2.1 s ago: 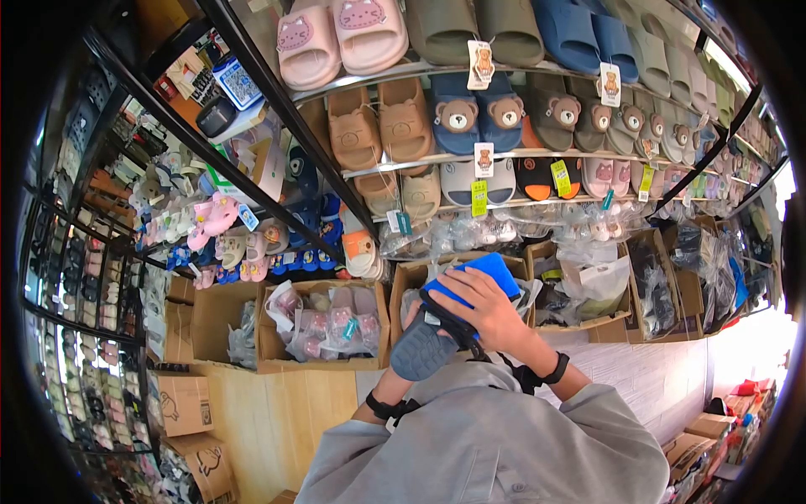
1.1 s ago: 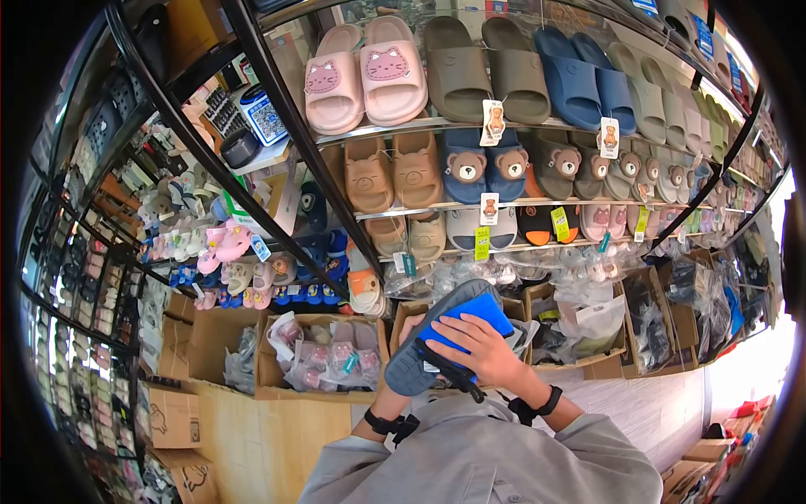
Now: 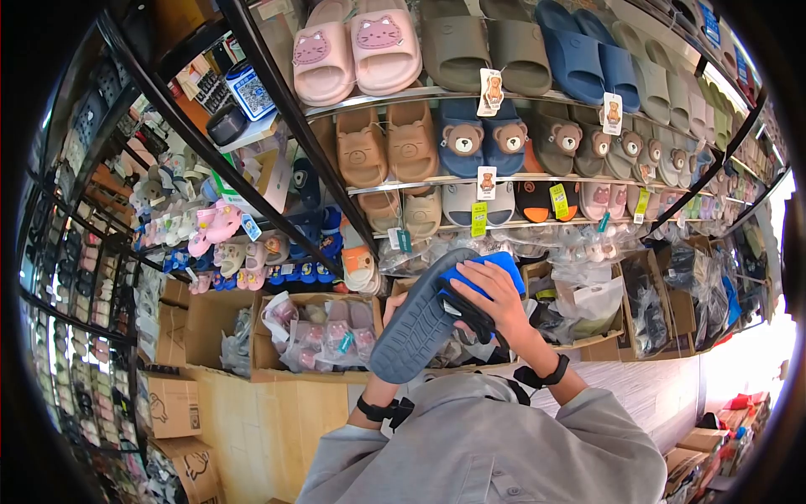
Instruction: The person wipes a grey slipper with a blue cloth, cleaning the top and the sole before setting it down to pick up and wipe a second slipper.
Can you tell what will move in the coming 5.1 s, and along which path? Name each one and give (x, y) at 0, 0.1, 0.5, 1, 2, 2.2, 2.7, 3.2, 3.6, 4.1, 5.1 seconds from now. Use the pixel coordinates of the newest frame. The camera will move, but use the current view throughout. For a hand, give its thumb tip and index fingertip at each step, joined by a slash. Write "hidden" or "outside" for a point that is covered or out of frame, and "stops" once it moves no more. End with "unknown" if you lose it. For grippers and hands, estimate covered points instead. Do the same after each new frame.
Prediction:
grey slipper: (424, 318) (426, 317) (425, 314) (403, 318) (365, 320) (364, 330) (344, 335) (425, 324) (481, 318) (504, 306) (458, 290)
blue cloth with black trim: (484, 290) (484, 293) (458, 323) (439, 299) (381, 320) (376, 306) (361, 325) (453, 309) (506, 308) (540, 294) (496, 273)
left hand: (400, 304)/(423, 295) (416, 312)/(421, 295) (423, 321)/(409, 294) (403, 320)/(399, 298) (348, 313)/(369, 301) (344, 311)/(370, 304) (358, 350)/(340, 322) (423, 327)/(422, 306) (494, 332)/(470, 307) (505, 310)/(496, 290) (442, 286)/(459, 271)
right hand: (455, 323)/(452, 283) (453, 325)/(453, 286) (451, 358)/(429, 340) (414, 337)/(407, 299) (374, 356)/(355, 327) (361, 336)/(352, 300) (374, 360)/(335, 341) (432, 348)/(420, 315) (509, 341)/(481, 329) (518, 337)/(516, 304) (471, 316)/(467, 277)

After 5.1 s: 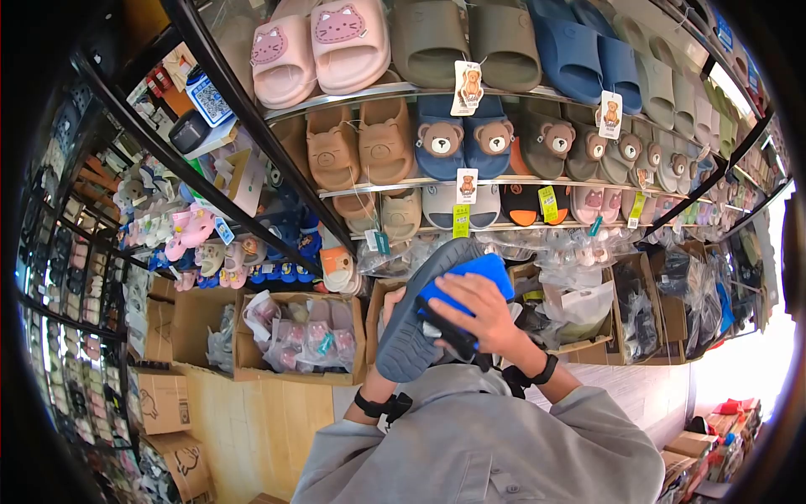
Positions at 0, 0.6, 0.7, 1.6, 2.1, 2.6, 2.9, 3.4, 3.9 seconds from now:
grey slipper: (424, 310) (411, 313) (408, 314) (416, 325) (408, 339) (416, 332) (413, 348) (414, 360) (419, 382)
blue cloth with black trim: (466, 295) (441, 308) (436, 310) (426, 331) (459, 294) (407, 357) (414, 351) (430, 361) (445, 372)
left hand: (406, 307)/(427, 289) (429, 343)/(395, 294) (427, 346)/(393, 297) (409, 328)/(409, 307) (411, 348)/(398, 310) (407, 335)/(412, 319) (422, 365)/(408, 336) (421, 377)/(410, 345) (438, 397)/(419, 360)
right hand: (438, 340)/(432, 301) (436, 341)/(407, 320) (432, 344)/(401, 323) (407, 377)/(390, 343) (443, 319)/(434, 283) (398, 401)/(369, 374) (417, 389)/(382, 373) (410, 395)/(399, 364) (428, 412)/(415, 387)

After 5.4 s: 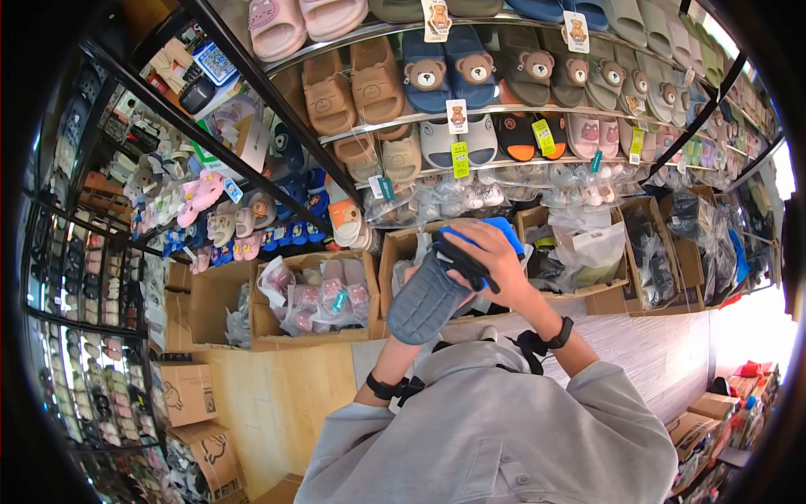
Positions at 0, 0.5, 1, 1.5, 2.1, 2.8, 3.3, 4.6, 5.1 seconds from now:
grey slipper: (436, 287) (445, 289) (448, 288) (449, 287) (438, 297) (441, 298) (444, 295) (442, 304) (446, 305)
blue cloth with black trim: (477, 249) (465, 271) (490, 259) (468, 285) (481, 268) (490, 263) (466, 295) (473, 293) (493, 263)
left hand: (432, 274)/(457, 260) (423, 273)/(447, 260) (431, 265)/(454, 259) (439, 285)/(445, 271) (420, 269)/(442, 265) (424, 272)/(452, 269) (446, 304)/(442, 279) (432, 293)/(448, 277) (437, 289)/(452, 277)
right hand: (454, 272)/(449, 235) (444, 308)/(435, 270) (470, 285)/(463, 249) (456, 334)/(439, 299) (457, 297)/(454, 258) (470, 288)/(466, 248) (446, 343)/(431, 305) (453, 334)/(442, 300) (466, 274)/(471, 237)

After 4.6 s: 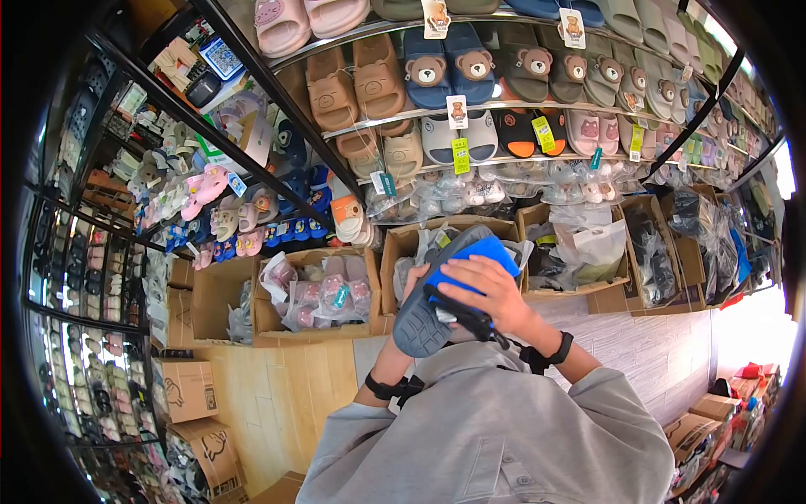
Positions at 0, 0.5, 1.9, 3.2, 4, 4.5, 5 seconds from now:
grey slipper: (441, 292) (445, 294) (436, 328) (394, 297) (415, 287) (446, 282) (430, 292)
blue cloth with black trim: (471, 280) (491, 251) (466, 289) (373, 304) (480, 239) (437, 268) (464, 261)
left hand: (430, 280)/(447, 265) (436, 278)/(451, 267) (413, 302)/(433, 293) (374, 279)/(400, 280) (395, 276)/(406, 259) (423, 259)/(443, 258) (433, 278)/(444, 257)
right hand: (452, 322)/(440, 286) (464, 262)/(469, 225) (444, 325)/(435, 288) (375, 341)/(344, 319) (466, 234)/(473, 228) (416, 322)/(401, 280) (450, 298)/(434, 267)

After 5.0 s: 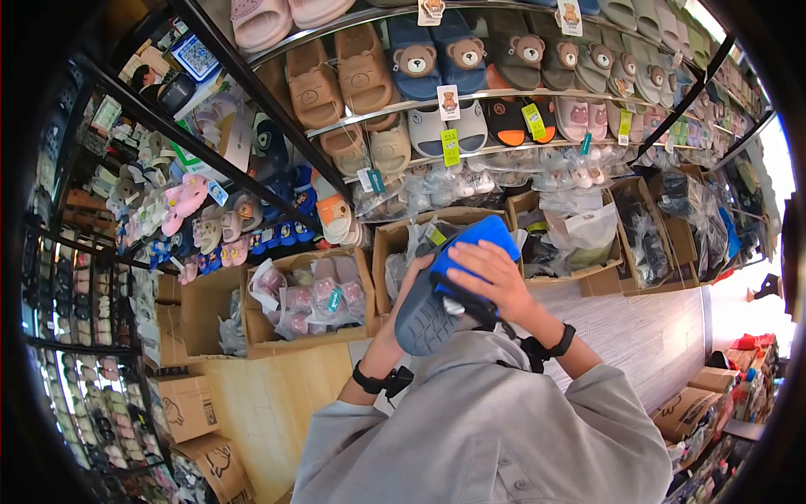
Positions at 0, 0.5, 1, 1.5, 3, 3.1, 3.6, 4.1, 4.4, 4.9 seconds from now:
grey slipper: (441, 296) (440, 288) (441, 291) (437, 289) (442, 289) (443, 288) (436, 287) (439, 284) (439, 286) (435, 280)
blue cloth with black trim: (475, 261) (469, 283) (488, 251) (454, 310) (484, 249) (492, 243) (484, 251) (493, 243) (498, 232) (475, 263)
left hand: (444, 282)/(451, 258) (438, 266)/(444, 245) (438, 263)/(439, 243) (426, 260)/(429, 243) (424, 258)/(450, 264) (425, 257)/(451, 265) (414, 247)/(451, 249) (417, 251)/(448, 252) (412, 255)/(441, 256) (419, 260)/(441, 245)
right hand: (462, 300)/(445, 271) (452, 334)/(439, 293) (471, 282)/(463, 242) (448, 369)/(420, 336) (468, 291)/(465, 250) (475, 270)/(476, 227) (454, 295)/(454, 248) (475, 279)/(475, 234) (491, 234)/(494, 205) (454, 316)/(443, 276)

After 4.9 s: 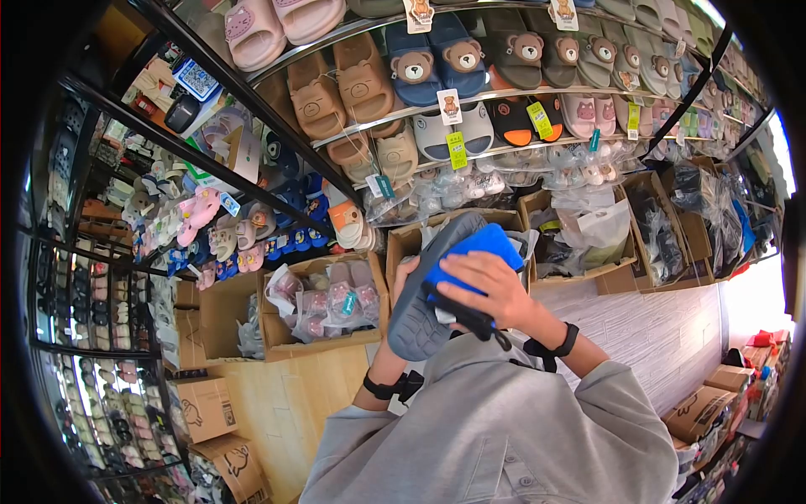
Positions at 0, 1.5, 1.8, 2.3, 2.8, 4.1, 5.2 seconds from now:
grey slipper: (433, 289) (450, 289) (445, 296) (446, 298) (452, 290) (448, 296) (447, 295)
blue cloth with black trim: (472, 271) (461, 283) (488, 250) (483, 254) (448, 303) (477, 271) (497, 252)
left hand: (416, 270)/(440, 253) (454, 314)/(442, 271) (424, 263)/(454, 266) stops
right hand: (453, 323)/(439, 285) (452, 337)/(428, 306) (471, 282)/(464, 240) (456, 279)/(455, 237) (442, 361)/(414, 328) (453, 306)/(451, 262) (488, 254)/(491, 226)

